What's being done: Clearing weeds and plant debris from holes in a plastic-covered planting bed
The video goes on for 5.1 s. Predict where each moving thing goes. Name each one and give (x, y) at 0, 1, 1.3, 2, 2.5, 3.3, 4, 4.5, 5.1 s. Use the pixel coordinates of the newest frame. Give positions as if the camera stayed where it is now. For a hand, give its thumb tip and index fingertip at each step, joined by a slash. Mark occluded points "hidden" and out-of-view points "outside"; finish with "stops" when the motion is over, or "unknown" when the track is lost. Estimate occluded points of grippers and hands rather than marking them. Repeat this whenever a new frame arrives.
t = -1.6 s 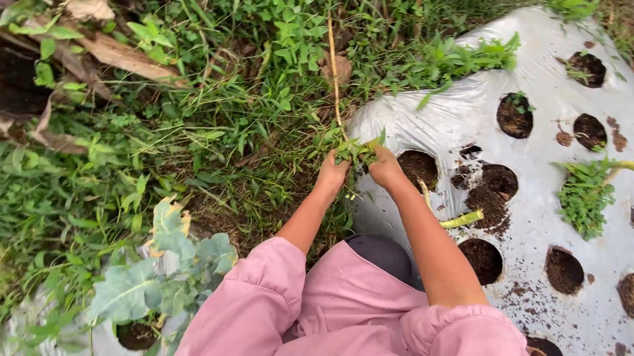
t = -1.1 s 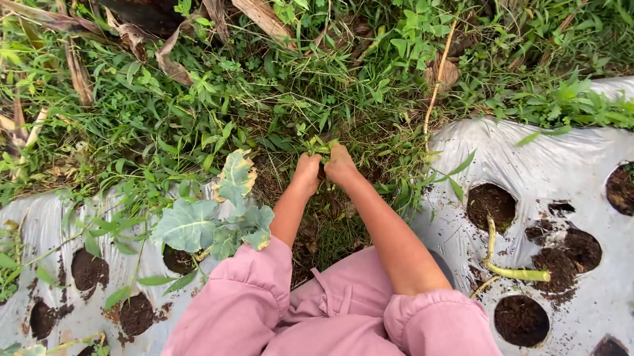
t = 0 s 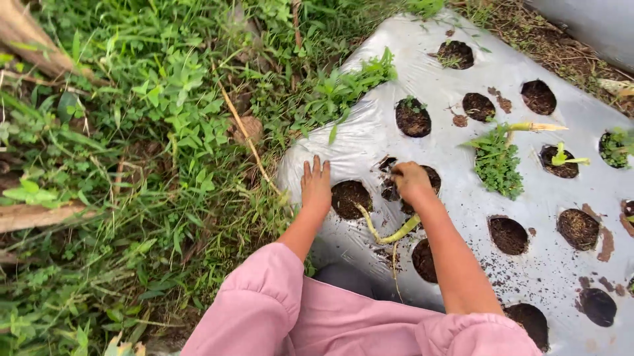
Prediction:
small clump of weed sprouts with soil: (409, 104) (409, 104) (409, 104) (409, 104) (409, 104) (409, 104) (399, 103) (391, 128) (386, 126)
left hand: (326, 186)/(326, 162) (308, 180)/(323, 155) (305, 180)/(323, 156) (317, 153)/(322, 154) (391, 142)/(393, 124) (392, 126)/(395, 115) (397, 111)/(397, 115) (398, 131)/(395, 130) (389, 130)/(387, 130)
right hand: (395, 177)/(393, 171) (373, 171)/(378, 163) (374, 170)/(377, 163) (384, 155)/(380, 154) (420, 106)/(419, 110) (402, 124)/(404, 122) (403, 132)/(405, 129) (408, 131)/(408, 128) (398, 115)/(404, 111)

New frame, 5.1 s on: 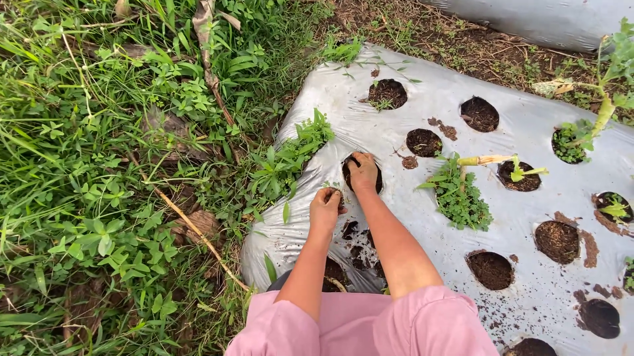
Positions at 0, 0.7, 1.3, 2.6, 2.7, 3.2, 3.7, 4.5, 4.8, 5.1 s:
small clump of weed sprouts with soil: (331, 193) (335, 191) (338, 189) (336, 177) (324, 182) (329, 190) (337, 177) (365, 167) (352, 160) (282, 212)
pinch of tiny weeds and roots: hidden hidden hidden (373, 178) (364, 174) (359, 163) (381, 173) (395, 192) (389, 182) (363, 177)
left hand: (337, 193)/(336, 191) (339, 189)/(338, 187) (338, 190)/(341, 182) (345, 180)/(343, 173) (333, 185)/(331, 177) (332, 193)/(332, 182) (340, 181)/(342, 173) (370, 176)/(372, 170) (358, 167)/(355, 162) (297, 216)/(293, 208)
right hand: (348, 160)/(353, 154) (354, 163)/(355, 158) (364, 175)/(361, 173) (365, 175)/(367, 174) (359, 182)/(360, 171) (352, 162)/(355, 160) (372, 172)/(373, 167) (386, 188)/(387, 185) (380, 180)/(380, 177) (359, 180)/(359, 175)

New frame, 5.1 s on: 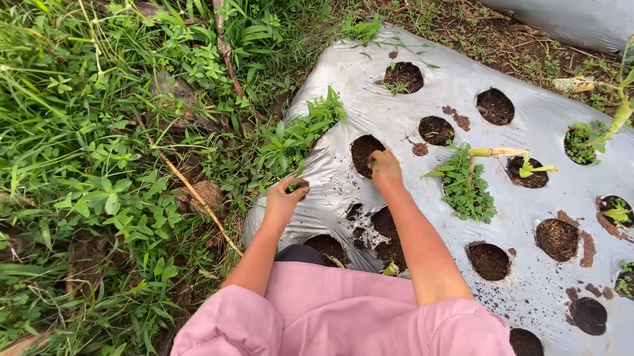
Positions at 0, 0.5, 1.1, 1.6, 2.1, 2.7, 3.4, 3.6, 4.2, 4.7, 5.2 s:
small clump of weed sprouts with soil: (295, 186) (291, 194) (363, 153) (306, 183) (196, 290) hidden hidden hidden hidden hidden hidden
pinch of tiny weeds and roots: (374, 160) (368, 160) (396, 160) (368, 171) (252, 223) hidden hidden hidden hidden hidden hidden
left hand: (307, 192)/(304, 184) (303, 199)/(299, 191) (366, 160)/(371, 159) (314, 184)/(310, 179) (200, 284)/(200, 278) (177, 336)/(182, 343) (171, 303)/(179, 297) (211, 243)/(212, 243) (237, 216)/(237, 208) (291, 163)/(289, 160) (285, 156)/(290, 170)
right hand: (370, 163)/(370, 158) (361, 163)/(358, 157) (390, 159)/(387, 155) (361, 170)/(361, 165) (244, 226)/(242, 222) (200, 330)/(188, 324) (245, 214)/(239, 210) (294, 180)/(293, 175) (245, 184)/(245, 186) (313, 145)/(309, 144) (321, 168)/(319, 169)

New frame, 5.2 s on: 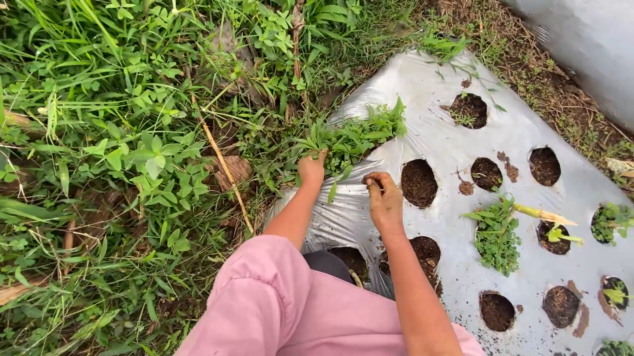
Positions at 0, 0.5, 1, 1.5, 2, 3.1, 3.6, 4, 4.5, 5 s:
leafy weed bunch with long narrow leaves: (315, 143) (236, 186) (246, 206) (245, 206) (270, 178) (323, 158) (228, 231) (261, 183) (305, 148) (303, 150)
left hand: (324, 150)/(324, 165) (252, 196)/(258, 198) (260, 216)/(261, 217) (259, 217)/(262, 220) (284, 190)/(280, 193) (313, 167)/(311, 172) (229, 245)/(227, 242) (264, 200)/(271, 202) (316, 165)/(314, 165) (270, 194)/(267, 193)
right hand: (370, 180)/(367, 179) (352, 150)/(347, 145) (337, 152)/(337, 153) (335, 157)/(334, 161) (317, 182)/(323, 186) (333, 176)/(336, 182) (334, 155)/(337, 156) (337, 163)/(336, 162) (327, 159)/(336, 160) (315, 172)/(316, 177)

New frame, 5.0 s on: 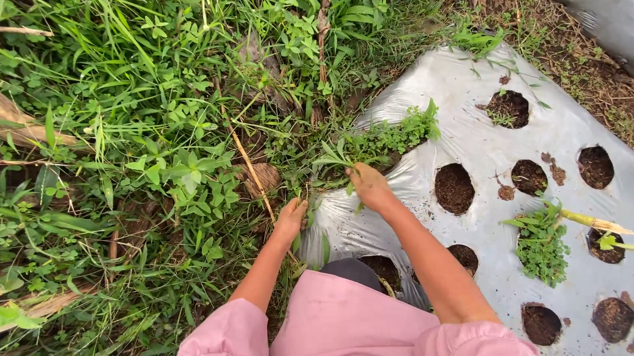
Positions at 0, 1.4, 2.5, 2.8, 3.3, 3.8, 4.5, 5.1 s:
leafy weed bunch with long narrow leaves: (337, 157) (338, 144) (338, 161) (334, 167) (367, 146) (361, 145) (345, 135) (335, 165)
small tuft of thin grass weeds: hidden hidden (307, 176) (298, 172) (332, 159) (310, 158) (279, 200) (293, 190)
left hand: (302, 201)/(297, 199) (322, 181)/(321, 178) (315, 174)/(313, 175) (302, 169)/(301, 170) (340, 164)/(332, 152) (317, 160)/(317, 159) (281, 199)/(280, 194) (296, 194)/(288, 184)
right hand: (349, 179)/(349, 183) (356, 148)/(347, 135) (350, 170)/(348, 158) (346, 176)/(341, 167) (376, 159)/(375, 142) (366, 160)/(365, 146) (350, 149)/(344, 142) (350, 171)/(348, 160)

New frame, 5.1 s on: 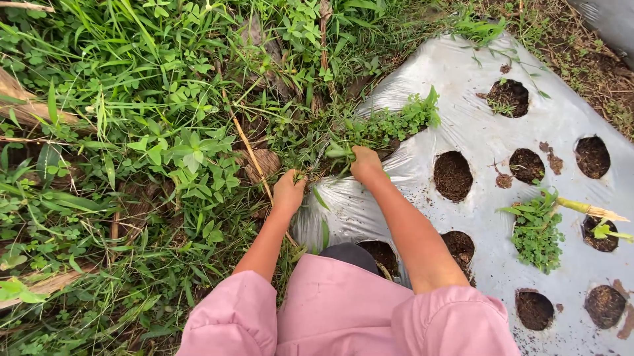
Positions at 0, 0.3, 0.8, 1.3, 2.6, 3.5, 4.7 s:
leafy weed bunch with long narrow leaves: (340, 153) (362, 136) (355, 154) (393, 112) (355, 144) (198, 263) hidden
small tuft of thin grass weeds: (299, 177) (316, 169) (291, 142) (337, 152) (277, 217) (201, 272) hidden
left hand: (302, 181)/(293, 171) (317, 174)/(314, 163) (298, 143)/(298, 142) (344, 157)/(344, 152) (284, 215)/(272, 213) (197, 274)/(196, 272) (176, 267)/(166, 265)
right hand: (355, 160)/(353, 149) (369, 146)/(367, 140) (371, 170)/(369, 160) (383, 121)/(382, 116) (367, 160)/(368, 150) (212, 271)/(211, 249) (231, 261)/(227, 253)

